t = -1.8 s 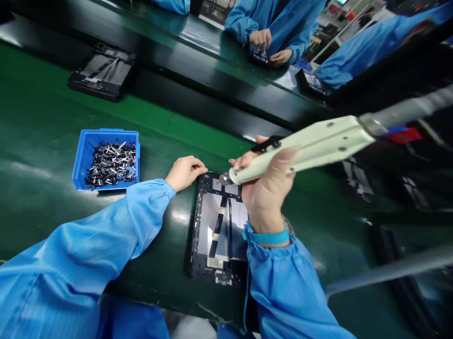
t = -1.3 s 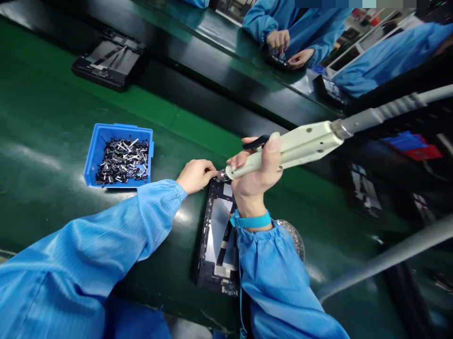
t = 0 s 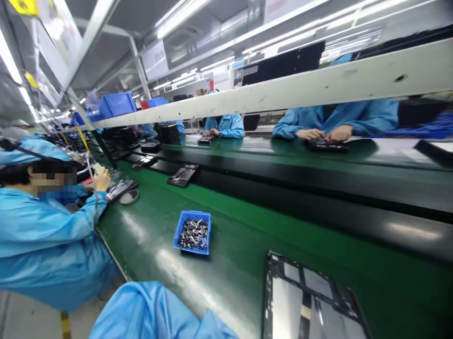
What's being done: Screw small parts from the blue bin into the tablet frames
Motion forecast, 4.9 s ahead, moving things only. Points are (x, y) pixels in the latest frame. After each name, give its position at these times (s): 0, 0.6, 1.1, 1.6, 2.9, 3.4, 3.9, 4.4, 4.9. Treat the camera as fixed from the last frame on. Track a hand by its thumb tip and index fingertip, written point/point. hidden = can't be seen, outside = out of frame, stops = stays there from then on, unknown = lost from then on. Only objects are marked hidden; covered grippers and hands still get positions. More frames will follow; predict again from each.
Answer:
cream electric screwdriver: (375, 304) outside outside hidden hidden hidden hidden hidden outside
black tablet frame: (294, 257) (280, 197) (227, 184) stops
black tablet frame: outside outside outside outside outside outside outside (310, 303) (315, 330)

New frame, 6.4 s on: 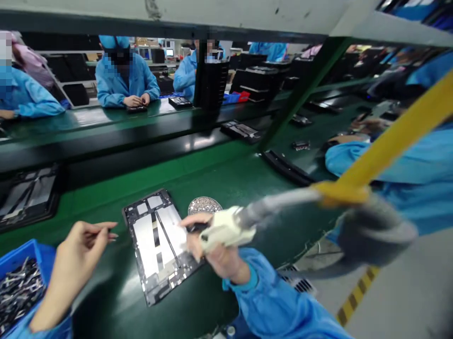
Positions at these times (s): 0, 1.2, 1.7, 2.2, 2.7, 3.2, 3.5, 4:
cream electric screwdriver: (223, 232) (235, 192) (246, 198) (248, 198) (243, 199) (239, 199) (199, 184) (121, 182)
small black and silver part: (113, 235) (147, 230) (131, 215) (134, 212) (137, 209) (138, 209) stops
left hand: (108, 227)/(97, 234) (145, 226)/(141, 233) (127, 220)/(132, 222) (148, 223)/(148, 224) (130, 209)/(137, 210) (134, 205)/(134, 211) (133, 207)/(135, 210) (138, 207)/(140, 209)
right hand: (214, 247)/(186, 224) (223, 190)/(213, 198) (241, 198)/(220, 193) (241, 202)/(219, 197) (234, 201)/(216, 197) (231, 199)/(214, 196) (188, 184)/(176, 189) (102, 177)/(109, 186)

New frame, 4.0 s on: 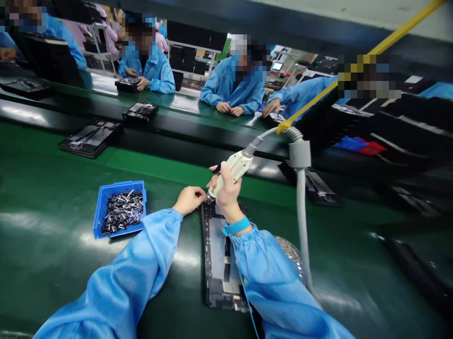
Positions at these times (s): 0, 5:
cream electric screwdriver: (231, 173) (371, 275)
black tablet frame: (225, 254) (165, 145)
right hand: (222, 161)/(212, 169) (365, 273)/(311, 246)

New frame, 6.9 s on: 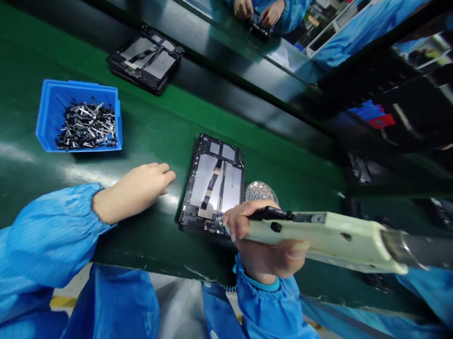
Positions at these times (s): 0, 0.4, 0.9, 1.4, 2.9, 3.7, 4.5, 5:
cream electric screwdriver: (319, 237) (416, 275) (367, 215) (349, 210) (248, 89) (366, 94) hidden hidden
black tablet frame: (214, 186) (214, 186) (214, 186) (214, 186) (209, 191) (212, 190) (233, 121) (246, 74)
small black and silver part: hidden (160, 185) (169, 184) (193, 151) (202, 139) hidden hidden hidden
left hand: (157, 187)/(162, 187) (156, 186)/(150, 184) (167, 181)/(157, 182) (192, 151)/(183, 147) (199, 137)/(200, 140) (198, 133)/(195, 138) unknown
right hand: (304, 246)/(247, 217) outside/(309, 219) (366, 211)/(307, 189) (342, 202)/(294, 188) (238, 69)/(220, 88) (362, 72)/(291, 80) unknown

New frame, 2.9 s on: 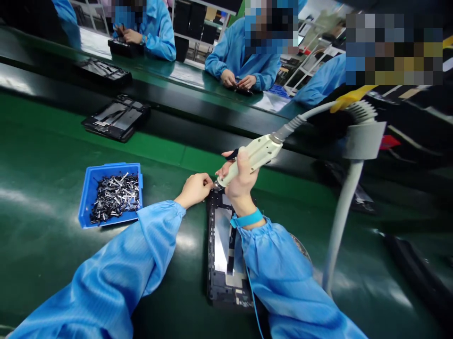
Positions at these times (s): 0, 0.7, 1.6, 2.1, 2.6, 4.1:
cream electric screwdriver: (250, 159) (356, 179) hidden hidden (421, 280) (411, 277)
black tablet frame: (230, 247) (226, 243) (214, 168) (209, 138) (151, 122) (151, 122)
right hand: (239, 147)/(225, 156) (345, 169)/(286, 158) unknown

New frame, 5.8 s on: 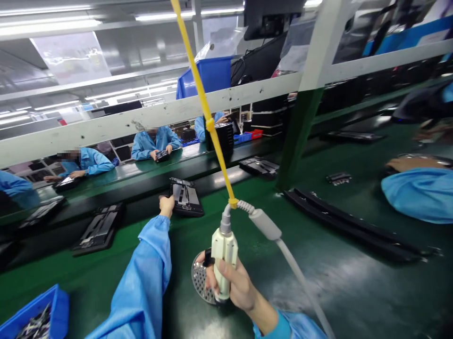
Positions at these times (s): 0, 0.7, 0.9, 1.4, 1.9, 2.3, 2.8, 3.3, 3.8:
cream electric screwdriver: (224, 259) (170, 297) (150, 329) outside outside (159, 321) (147, 338) (171, 319) (223, 256)
black tablet frame: (186, 197) (157, 313) stops
small black and silver part: hidden hidden hidden hidden (54, 307) (68, 288) (70, 292) (171, 316) (146, 286)
left hand: (178, 191)/(173, 190) outside (54, 322)/(56, 319) (67, 317)/(63, 326) (47, 310)/(56, 298) (68, 291)/(71, 284) (68, 294)/(69, 287) (170, 315)/(171, 318) (142, 285)/(146, 281)
right hand: (219, 259)/(199, 259) (155, 314)/(158, 296) outside/(144, 326) outside outside (159, 334)/(145, 318) outside (170, 328)/(155, 292) (209, 258)/(204, 259)

